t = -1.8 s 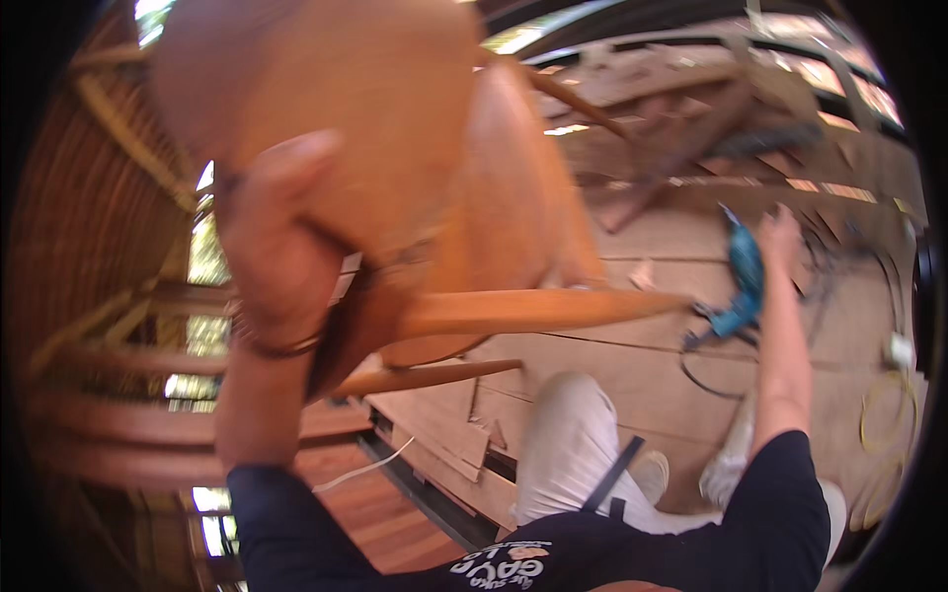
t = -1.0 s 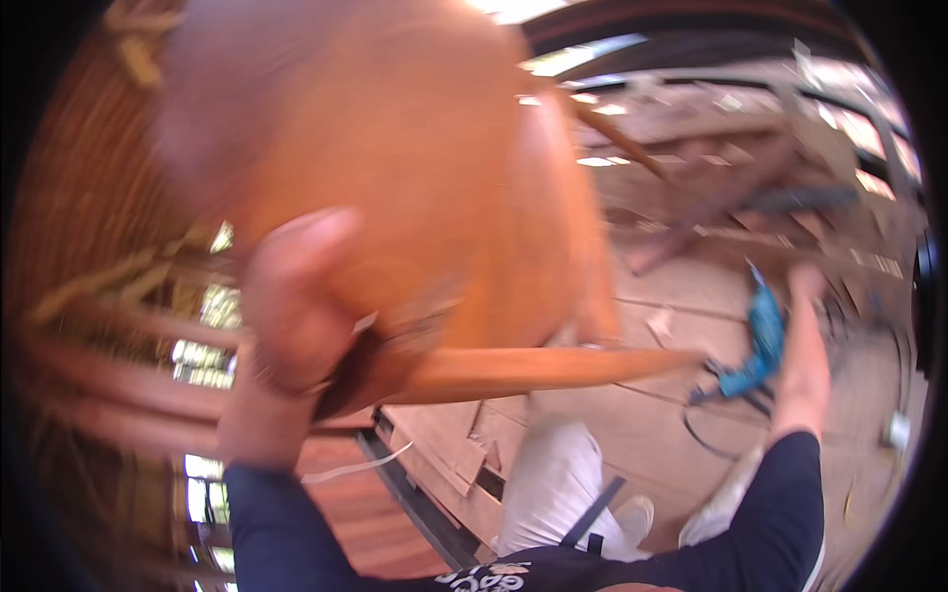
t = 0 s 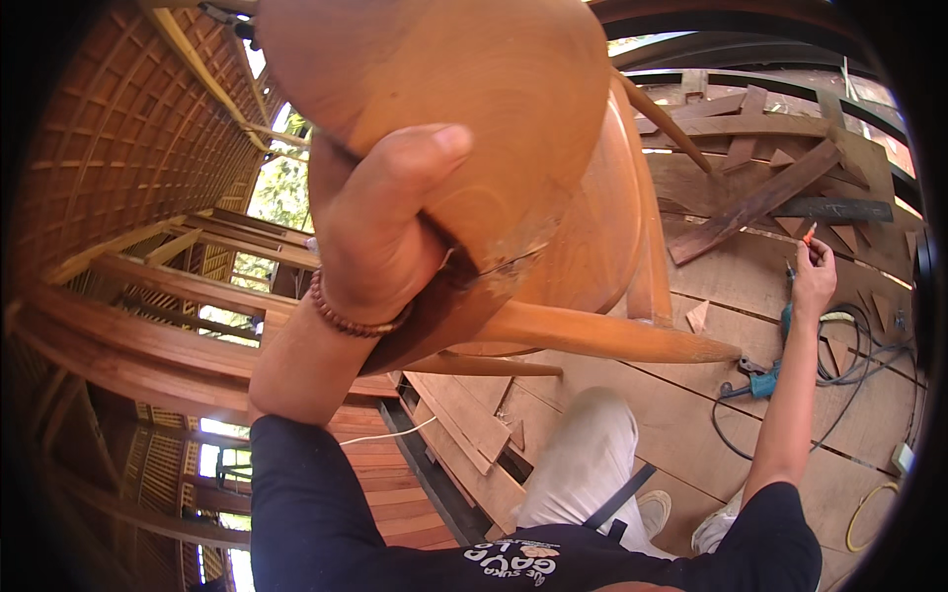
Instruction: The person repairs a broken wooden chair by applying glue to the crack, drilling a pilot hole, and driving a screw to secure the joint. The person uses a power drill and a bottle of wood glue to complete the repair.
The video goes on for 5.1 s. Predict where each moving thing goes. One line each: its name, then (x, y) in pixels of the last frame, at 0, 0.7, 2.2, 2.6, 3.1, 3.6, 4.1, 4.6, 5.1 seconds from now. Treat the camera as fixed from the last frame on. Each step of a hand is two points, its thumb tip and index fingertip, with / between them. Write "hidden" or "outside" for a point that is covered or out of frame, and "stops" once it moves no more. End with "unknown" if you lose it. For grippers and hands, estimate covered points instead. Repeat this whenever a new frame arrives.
orange countersink drill bit: (809, 234) (517, 301) (508, 298) (507, 297) (506, 297) (508, 296) (511, 293) (544, 277) (513, 426)
left hand: (427, 151)/(435, 95) (452, 133)/(458, 74) (450, 129)/(468, 81) (450, 126)/(456, 64) (447, 129)/(457, 72) (448, 126)/(454, 69) (456, 130)/(466, 78) (443, 115)/(447, 35) (516, 447)/(561, 382)
right hand: (802, 242)/(806, 238) (520, 336)/(536, 319) (517, 328)/(526, 311) (514, 326)/(526, 313) (517, 327)/(526, 313) (517, 327)/(526, 310) (522, 326)/(534, 309) (547, 311)/(550, 286) (551, 459)/(558, 454)

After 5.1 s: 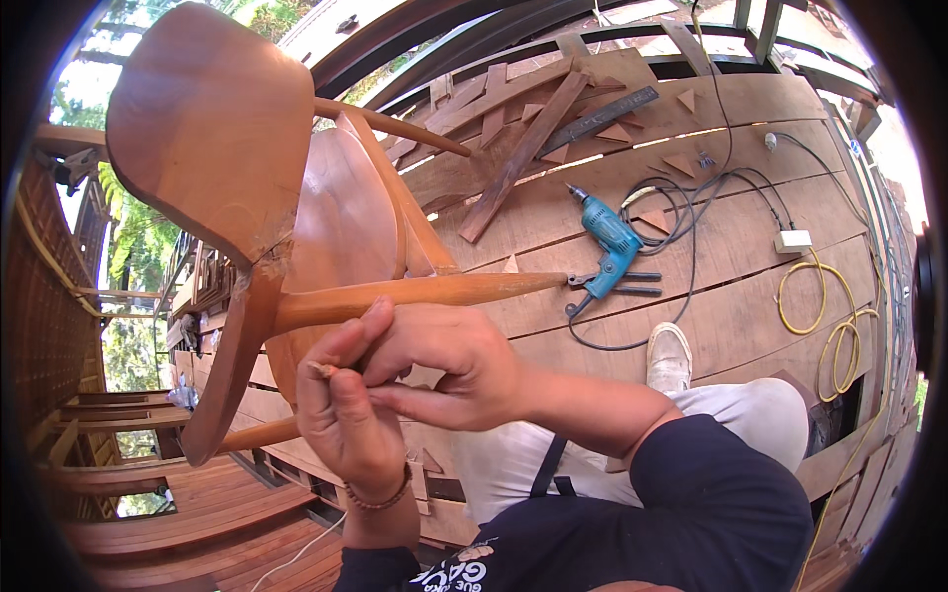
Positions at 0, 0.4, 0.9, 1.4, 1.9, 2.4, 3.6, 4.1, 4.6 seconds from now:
teal corded power drill: (609, 232) (604, 225) (616, 195) (741, 238) (812, 305) (838, 329) (722, 382) (604, 390) (593, 398)
orange countersink drill bit: (326, 370) (471, 389) hidden hidden hidden hidden hidden hidden hidden
silver screwdriver bit: (572, 188) (566, 184) (565, 192) (549, 85) (705, 145) (741, 157) (644, 187) (497, 199) (481, 212)
left hand: (331, 379)/(343, 319) (498, 378)/(508, 366) (508, 367)/(521, 360) (549, 259)/(565, 250) (637, 280)/(634, 284) (664, 239)/(655, 242) (691, 237)/(703, 262) (500, 286)/(532, 283) (498, 307)/(515, 302)
right hand: (381, 392)/(379, 380) (608, 247)/(641, 244) (620, 208)/(622, 203) (769, 371)/(741, 283) (822, 422)/(809, 349) (837, 437)/(832, 367) (699, 489)/(756, 352) (636, 486)/(668, 348) (630, 494)/(642, 351)

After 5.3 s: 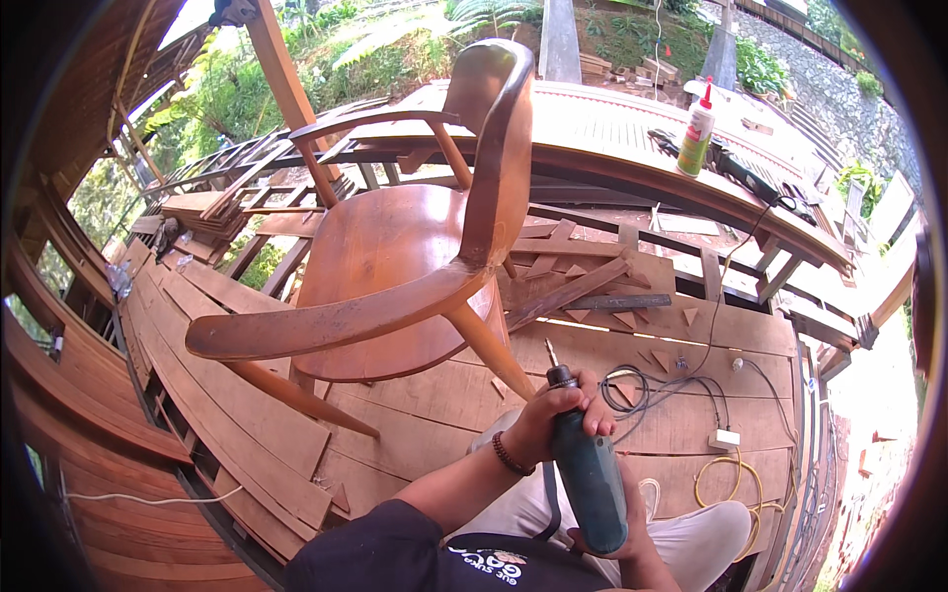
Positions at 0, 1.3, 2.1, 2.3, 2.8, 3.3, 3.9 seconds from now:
teal corded power drill: (588, 474) (771, 533) (786, 510) (778, 487) (711, 463) (692, 479) (660, 474)
orange countersink drill bit: hidden (617, 454) (627, 419) (630, 405) (640, 353) (650, 362) (637, 346)
silver screwdriver bit: (551, 352) hidden (630, 426) stops
left hand: (575, 393)/(579, 403) (605, 404)/(599, 404) (616, 452)/(615, 452) (617, 439)/(614, 437) (623, 336)/(631, 339) (631, 335)/(642, 344) (643, 338)/(647, 362)
right hand: (566, 537)/(616, 457) outside/(735, 550) (761, 582)/(750, 516) (760, 540)/(728, 499) (716, 527)/(699, 477) (690, 548)/(686, 487) (642, 538)/(685, 468)

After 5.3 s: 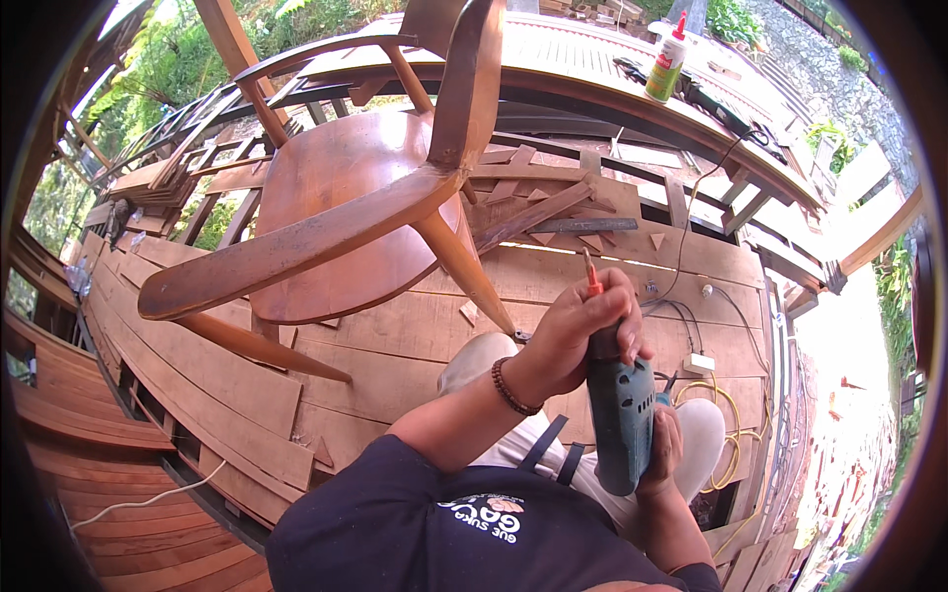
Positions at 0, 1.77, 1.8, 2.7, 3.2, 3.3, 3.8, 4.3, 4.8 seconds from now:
teal corded power drill: (621, 411) (466, 347) (464, 348) (445, 342) (438, 346) (435, 346) (421, 348) stops
orange countersink drill bit: (592, 277) (402, 231) (394, 232) (390, 252) (383, 248) (379, 247) (362, 246) (366, 243) (373, 238)
left hand: (615, 276)/(620, 309) (486, 66)/(493, 53) (487, 70)/(496, 55) (445, 55)/(461, 60) (454, 60)/(461, 53) (443, 53)/(452, 48) (466, 64)/(472, 48) (451, 51)/(452, 35) (472, 58)/(474, 45)
right hand: (610, 438)/(664, 409) (515, 383)/(462, 338) (512, 385)/(460, 340) (492, 372)/(433, 336) (489, 377)/(421, 342) (485, 376)/(417, 343) (468, 380)/(408, 342) (464, 384)/(392, 354) (462, 382)/(398, 337)

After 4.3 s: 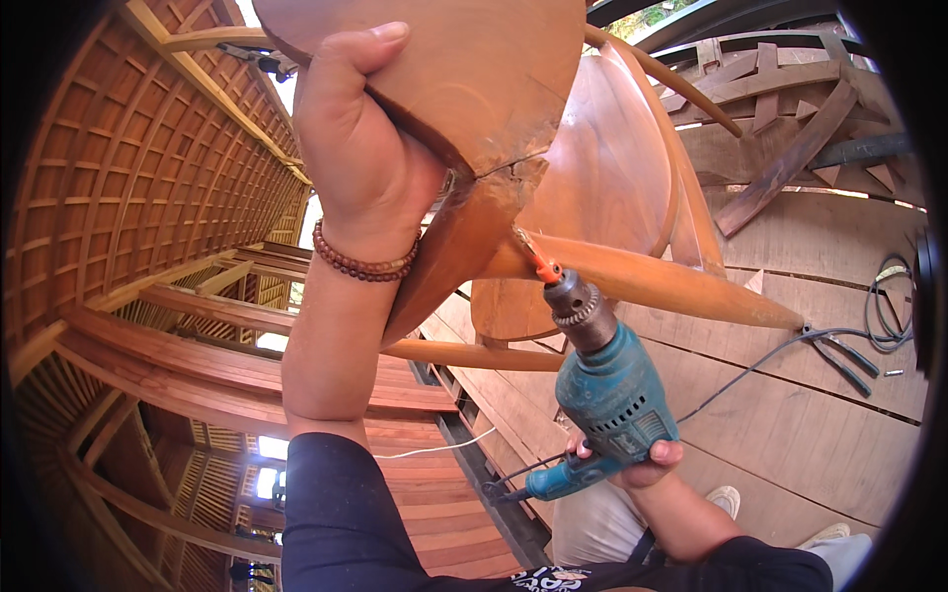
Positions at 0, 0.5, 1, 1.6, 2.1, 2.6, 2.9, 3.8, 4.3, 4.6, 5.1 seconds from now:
orange countersink drill bit: (541, 260) (549, 252) (540, 260) (542, 257) (538, 251) (535, 248) (535, 247) (537, 251) (544, 239) (537, 241) (536, 240)
left hand: (359, 34)/(374, 3) (376, 17)/outside (382, 47)/(384, 6) (378, 37)/(402, 1) (381, 36)/outside (376, 32)/(402, 0) (376, 36)/(403, 8) (378, 40)/(402, 3) (384, 31)/outside (377, 37)/(404, 3) (379, 37)/(406, 3)
right hand: (661, 450)/(591, 390) (659, 448)/(606, 368) (643, 447)/(600, 367) (636, 451)/(600, 373) (627, 454)/(611, 375) (621, 456)/(608, 373) (628, 453)/(621, 363) (637, 452)/(624, 367) (639, 450)/(623, 368) (630, 450)/(635, 361) (627, 448)/(631, 362)

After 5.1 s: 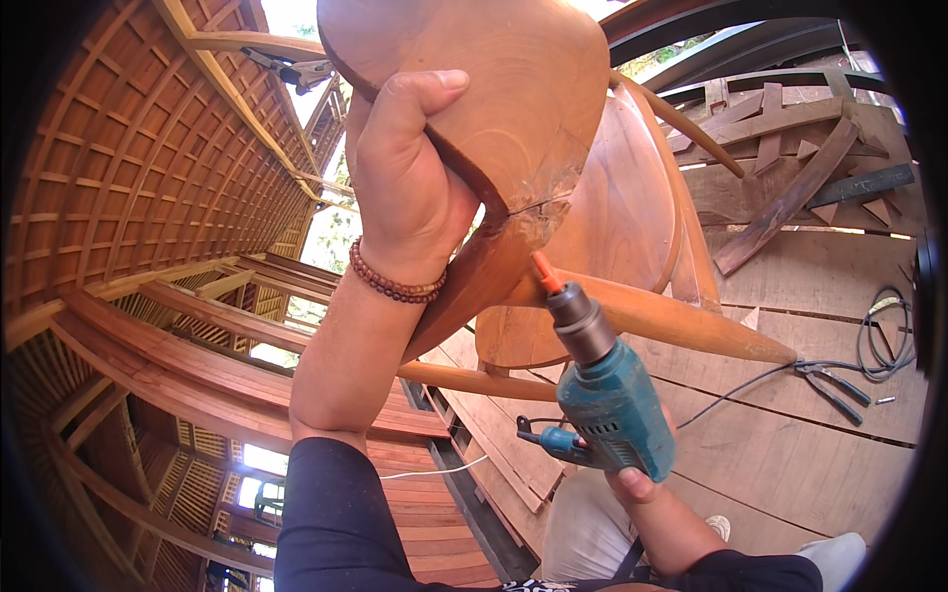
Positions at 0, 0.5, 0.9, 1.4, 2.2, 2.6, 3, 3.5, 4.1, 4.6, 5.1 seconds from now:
teal corded power drill: (613, 407) (613, 405) (610, 402) (612, 401) (614, 397) (612, 397) (611, 394) (623, 393) (637, 392) stops
orange countersink drill bit: (547, 272) (545, 272) (545, 269) (542, 268) (541, 262) (537, 263) (537, 261) (555, 255) (572, 242) (568, 248) (566, 249)
left hand: (433, 69)/(456, 38) (437, 71)/(460, 39) (435, 70)/(458, 38) (435, 75)/(462, 43) (431, 72)/(460, 46) (432, 75)/(455, 43) (443, 79)/(443, 36) (449, 73)/(466, 35) (460, 66)/(458, 25) (456, 69)/(464, 32) (447, 68)/(463, 35)
right hand: (625, 474)/(631, 393) (618, 475)/(645, 388) (613, 472)/(647, 385) (607, 463)/(650, 386) (607, 463)/(652, 386) (604, 457)/(653, 387) (604, 449)/(654, 384) (609, 449)/(661, 390) (625, 438)/(675, 401) (633, 443)/(666, 408) (643, 457)/(648, 432)

